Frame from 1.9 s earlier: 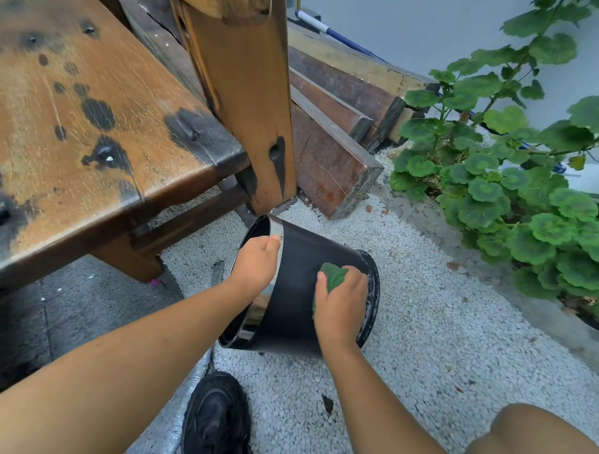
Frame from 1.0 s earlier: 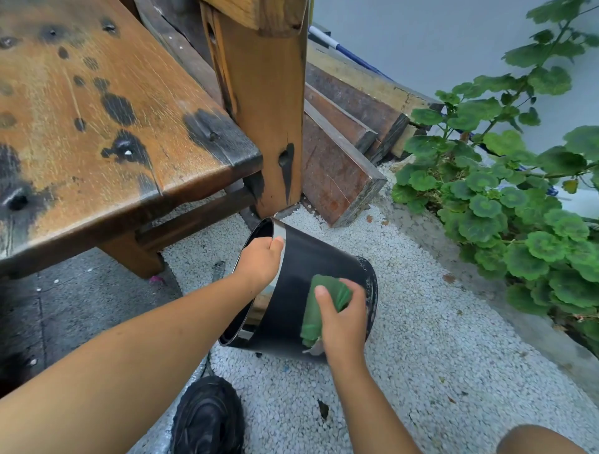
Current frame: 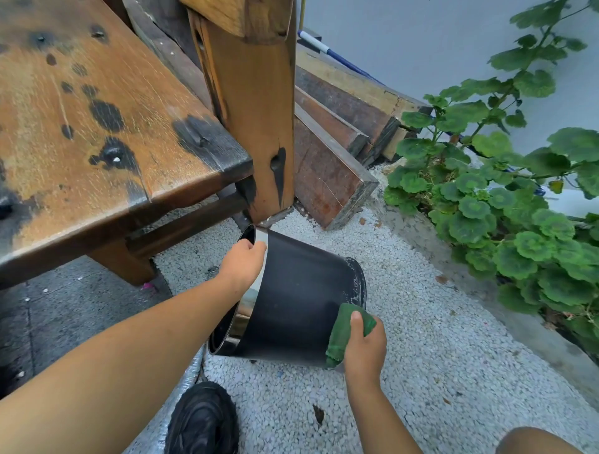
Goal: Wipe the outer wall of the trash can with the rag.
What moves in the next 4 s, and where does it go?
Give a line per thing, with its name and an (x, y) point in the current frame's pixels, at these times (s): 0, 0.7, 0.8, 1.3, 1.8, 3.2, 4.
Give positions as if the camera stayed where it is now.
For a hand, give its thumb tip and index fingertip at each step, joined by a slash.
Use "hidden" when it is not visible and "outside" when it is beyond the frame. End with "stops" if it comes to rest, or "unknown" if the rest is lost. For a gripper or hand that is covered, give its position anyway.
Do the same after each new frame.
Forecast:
black trash can with metal rim: (288, 300) (294, 297) (294, 297) (299, 297) (297, 300) (312, 284) (314, 297)
green rag: (346, 330) (348, 272) (346, 271) (353, 295) (337, 342) (357, 319) (372, 279)
left hand: (260, 242)/(255, 257) (274, 238)/(270, 252) (273, 237)/(268, 252) (280, 235)/(276, 253) (267, 237)/(258, 255) (288, 226)/(281, 234) (308, 241)/(292, 251)
right hand: (359, 311)/(357, 317) (350, 243)/(363, 255) (341, 244)/(360, 240) (349, 276)/(367, 267) (332, 327)/(366, 315) (353, 303)/(384, 293) (369, 256)/(376, 269)

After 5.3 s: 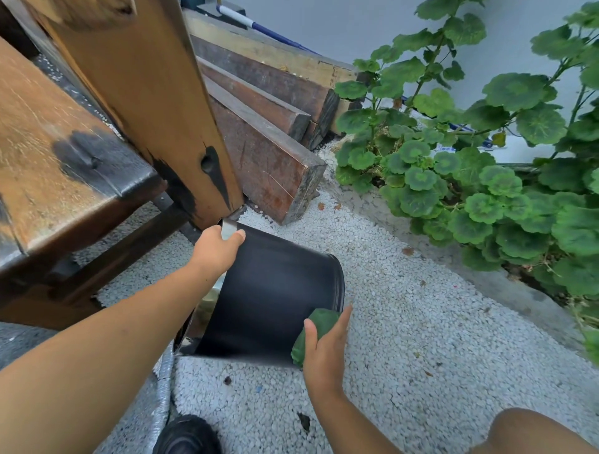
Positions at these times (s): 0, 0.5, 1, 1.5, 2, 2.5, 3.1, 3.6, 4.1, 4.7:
black trash can with metal rim: (267, 298) (264, 292) (265, 308) (269, 298) (272, 293) (273, 313) (269, 319) (260, 296) (258, 295) (259, 290)
green rag: (314, 333) (311, 331) (328, 288) (330, 285) (329, 315) (357, 297) (341, 279) (325, 263) (327, 278) (306, 317)
left hand: (241, 228)/(232, 244) (223, 261)/(208, 279) (237, 256)/(230, 258) (238, 242)/(223, 237) (244, 227)/(230, 234) (275, 217)/(235, 224) (245, 268)/(246, 275) (242, 236)/(220, 257) (249, 225)/(227, 250) (243, 216)/(220, 234)
right hand: (308, 318)/(350, 302) (306, 315)/(343, 303) (321, 266)/(336, 274) (324, 262)/(340, 270) (329, 294)/(354, 291) (341, 270)/(352, 287) (324, 262)/(347, 265) (313, 243)/(333, 251) (325, 256)/(328, 266) (305, 300)/(343, 288)

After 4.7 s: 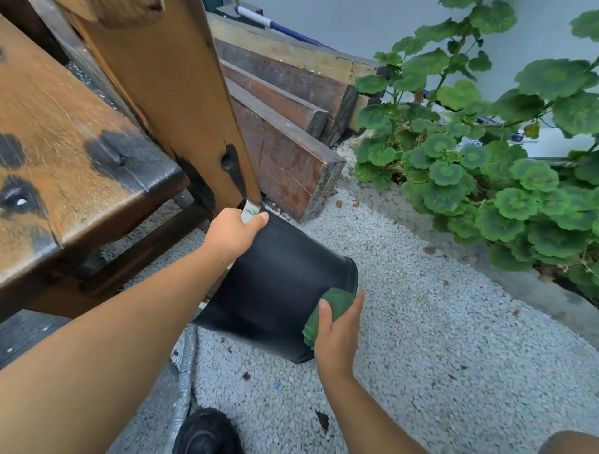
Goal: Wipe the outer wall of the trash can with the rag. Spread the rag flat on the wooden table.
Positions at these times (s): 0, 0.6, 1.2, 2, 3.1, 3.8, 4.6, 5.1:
black trash can with metal rim: (279, 286) (271, 289) (263, 315) (294, 300) (307, 258) (302, 233) stops
green rag: (326, 315) (328, 308) (311, 363) (411, 331) (361, 220) (349, 196) hidden hidden
left hand: (263, 212)/(241, 230) (246, 246)/(223, 269) (262, 244)/(248, 258) (339, 326)/(330, 321) (232, 241)/(229, 237) (242, 217)/(238, 212) unknown
right hand: (324, 297)/(363, 286) (329, 287)/(352, 280) (314, 342)/(342, 336) (415, 300)/(405, 308) (374, 225)/(373, 207) (352, 206)/(362, 189) unknown

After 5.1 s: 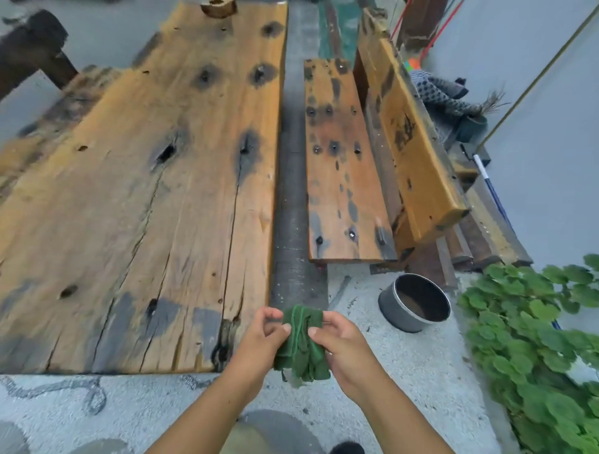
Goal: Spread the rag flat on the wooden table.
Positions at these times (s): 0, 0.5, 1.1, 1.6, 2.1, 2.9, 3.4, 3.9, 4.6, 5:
green rag: (301, 343) (157, 336) (170, 326) (190, 312) (180, 312) (179, 309) (178, 306) (174, 301) (182, 288) (188, 292)
left hand: (287, 327)/(285, 322) (155, 307)/(165, 307) (149, 312)/(151, 308) (170, 308)/(173, 301) (153, 319)/(143, 323) (154, 320)/(159, 324) (166, 312)/(175, 319) (158, 278)/(161, 276) (174, 255)/(183, 252) (188, 257)/(197, 254)
right hand: (313, 334)/(309, 322) (167, 321)/(171, 313) (203, 317)/(199, 314) (224, 305)/(217, 299) (196, 326)/(207, 328) (196, 317)/(193, 320) (192, 310)/(184, 315) (205, 286)/(198, 291) (219, 284)/(215, 283) (200, 319)/(207, 325)

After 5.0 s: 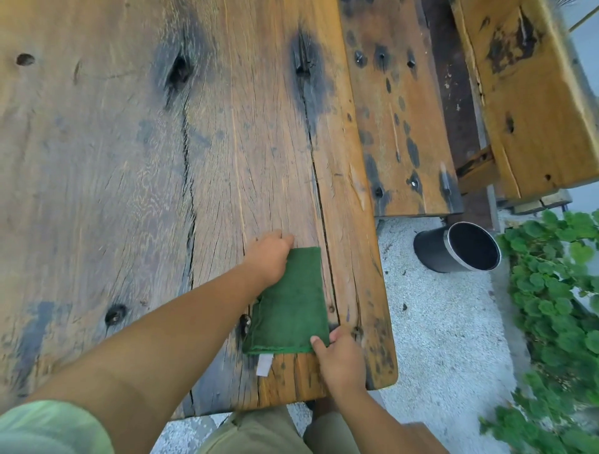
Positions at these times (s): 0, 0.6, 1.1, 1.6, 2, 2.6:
green rag: (290, 302) (295, 306) (292, 308) (292, 305) (292, 291) (296, 290)
left hand: (277, 254)/(285, 247) (242, 307)/(240, 304) (256, 303)/(250, 290) (274, 332)/(267, 283) (274, 320)/(269, 267) (275, 317)/(271, 269)
right hand: (316, 335)/(329, 343) (342, 283)/(344, 284) (317, 287)/(314, 276) (312, 325)/(305, 279) (316, 318)/(308, 266) (316, 312)/(308, 265)

